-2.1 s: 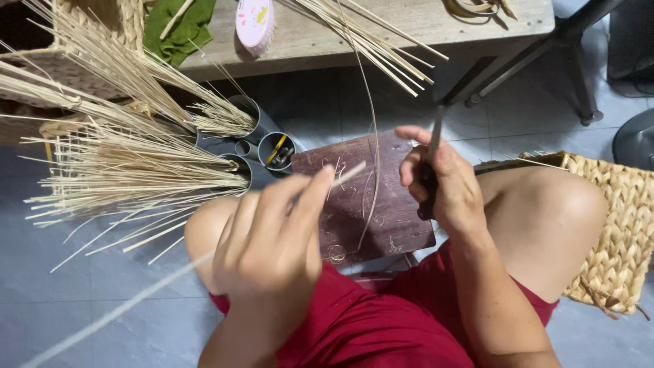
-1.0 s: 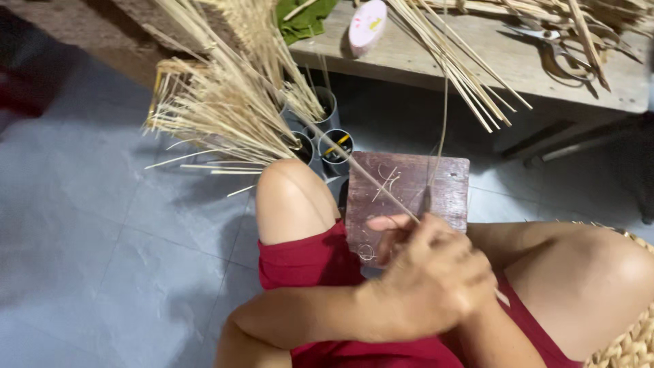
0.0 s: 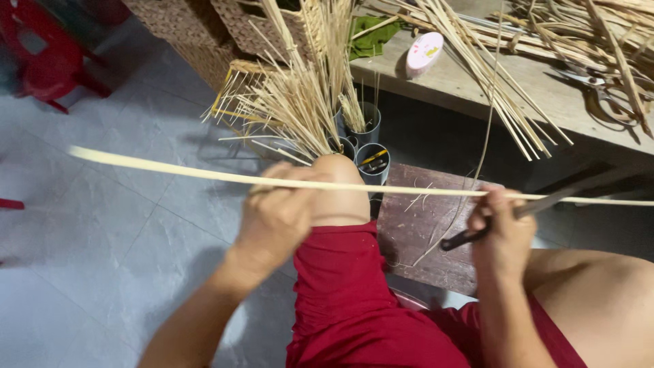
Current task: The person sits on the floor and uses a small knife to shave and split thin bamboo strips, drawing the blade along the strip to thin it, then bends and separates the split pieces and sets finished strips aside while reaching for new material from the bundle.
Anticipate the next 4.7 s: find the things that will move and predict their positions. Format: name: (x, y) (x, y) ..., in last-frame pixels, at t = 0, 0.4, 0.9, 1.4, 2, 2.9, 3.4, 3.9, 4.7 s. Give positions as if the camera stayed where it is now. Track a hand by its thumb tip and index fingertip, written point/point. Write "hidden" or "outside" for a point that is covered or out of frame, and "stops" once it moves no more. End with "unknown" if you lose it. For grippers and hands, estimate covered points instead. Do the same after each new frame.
small dark-handled knife: (509, 216) (507, 222) hidden hidden (516, 258) (493, 287) (489, 289) stops
long pale bamboo strip: (393, 190) (455, 186) (376, 235) (387, 244) (361, 231) (371, 215) (362, 208) stops
left hand: (300, 192)/(322, 177) (169, 202)/(95, 206) (495, 224)/(508, 197) (520, 202)/(536, 191) (473, 218)/(485, 208) (469, 244)/(472, 235) (463, 249)/(465, 239) stops
right hand: (499, 192)/(488, 193) (508, 193)/(497, 193) (417, 237)/(412, 218) (377, 246)/(372, 236) (533, 248)/(495, 216) (506, 277)/(478, 250) (501, 278)/(474, 255) stops

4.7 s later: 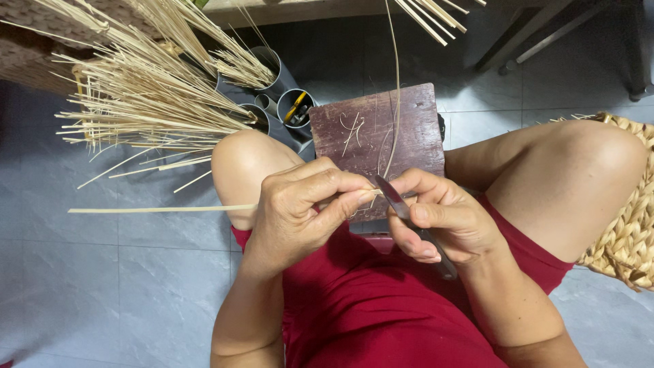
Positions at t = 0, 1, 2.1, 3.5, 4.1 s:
long pale bamboo strip: (227, 208) (230, 217) (231, 220) (240, 225) (250, 245)
left hand: (369, 195)/(367, 184) (365, 197)/(363, 190) (366, 191)/(364, 187) (369, 198)/(362, 196) (361, 205)/(355, 200)
right hand: (422, 207)/(392, 193) (412, 209)/(389, 196) (407, 202)/(392, 193) stops

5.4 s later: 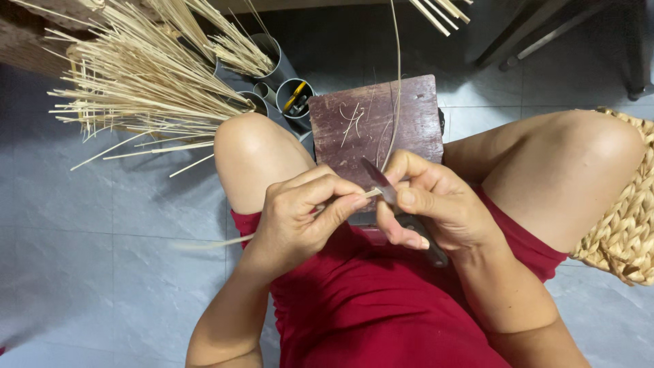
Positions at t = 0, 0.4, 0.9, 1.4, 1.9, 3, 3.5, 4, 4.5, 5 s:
small dark-handled knife: (403, 212) (405, 222) (403, 225) (400, 231) (396, 228) (401, 228) stops
long pale bamboo strip: (251, 237) (248, 219) (243, 210) (249, 209) (243, 214) (256, 229) stops
right hand: (406, 187)/(389, 186) (410, 199)/(386, 201) (408, 204)/(383, 200) (405, 211)/(380, 206) (398, 209)/(381, 201) (409, 209)/(386, 202) (407, 211)/(381, 196) stops

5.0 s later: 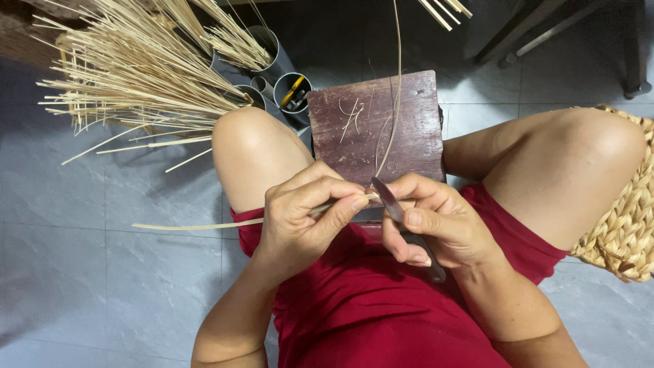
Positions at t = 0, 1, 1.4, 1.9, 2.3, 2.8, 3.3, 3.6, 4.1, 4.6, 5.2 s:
small dark-handled knife: (407, 228) (406, 227) (398, 222) (398, 228) (396, 233) (394, 231) (395, 228) (395, 223) (397, 219) (391, 218) (388, 212)
long pale bamboo strip: (255, 222) (254, 221) (259, 243) (266, 249) (265, 253) (271, 251) (276, 247) (277, 247) (273, 244) (271, 239) (308, 221)
left hand: (362, 199)/(360, 192) (360, 197)/(358, 192) (356, 186)/(357, 171) (359, 185)/(358, 172) (358, 189)/(354, 176) (360, 190)/(361, 174) (366, 192)/(366, 174) (366, 193)/(366, 176) (368, 192)/(369, 179) (367, 192)/(370, 184) (349, 184)/(348, 158)
right hand: (412, 211)/(382, 196) (414, 211)/(384, 194) (404, 200)/(377, 168) (404, 205)/(378, 166) (403, 210)/(375, 169) (400, 210)/(378, 171) (402, 203)/(384, 172) (403, 198)/(386, 179) (405, 188)/(391, 177) (393, 190)/(378, 174) (391, 185)/(378, 175)

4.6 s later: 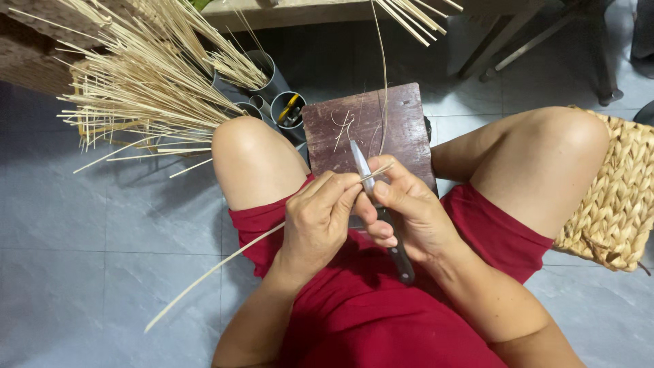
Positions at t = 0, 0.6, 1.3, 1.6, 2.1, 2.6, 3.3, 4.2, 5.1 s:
small dark-handled knife: (380, 210) (377, 205) (345, 235) (387, 184) (369, 193) (395, 173) (397, 155) (409, 149) (414, 153)
long pale bamboo strip: (271, 232) (305, 216) (336, 180) (368, 150) (359, 89) (397, 81) (333, 68) (345, 74) (377, 109)
thin split bamboo sliver: hidden hidden hidden hidden hidden hidden (345, 97) (384, 42) (384, 42)
left hand: (357, 185)/(359, 178) (340, 178)/(338, 155) (416, 46)/(408, 48) (407, 99)/(406, 73) outside (390, 100)/(390, 106) (339, 49)/(339, 38) (356, 81)/(354, 76) (320, 50)/(316, 38)
right hand: (380, 184)/(367, 171) (379, 179)/(367, 173) (325, 206)/(322, 207) (374, 151)/(372, 151) (349, 165)/(350, 169) (379, 130)/(381, 135) (389, 126)/(378, 129) (397, 111)/(397, 103) (390, 143)/(394, 147)

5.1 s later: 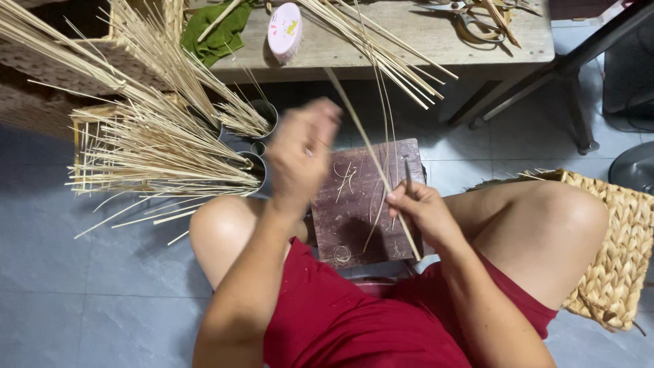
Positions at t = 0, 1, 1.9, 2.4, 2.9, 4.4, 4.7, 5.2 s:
long pale bamboo strip: (376, 164) (350, 91) (348, 96) (346, 95) (345, 94) (340, 93) (340, 93) (331, 96)
left hand: (329, 122)/(327, 112) (392, 164)/(397, 145) (393, 173)/(397, 149) (394, 170)/(397, 148) (396, 169)/(400, 149) (392, 165)/(397, 150) (389, 165)/(394, 151) (393, 164)/(400, 147)
right hand: (389, 196)/(393, 201) (427, 179)/(411, 141) (418, 188)/(408, 158) (417, 190)/(407, 158) (417, 190)/(408, 159) (416, 189)/(408, 162) stops

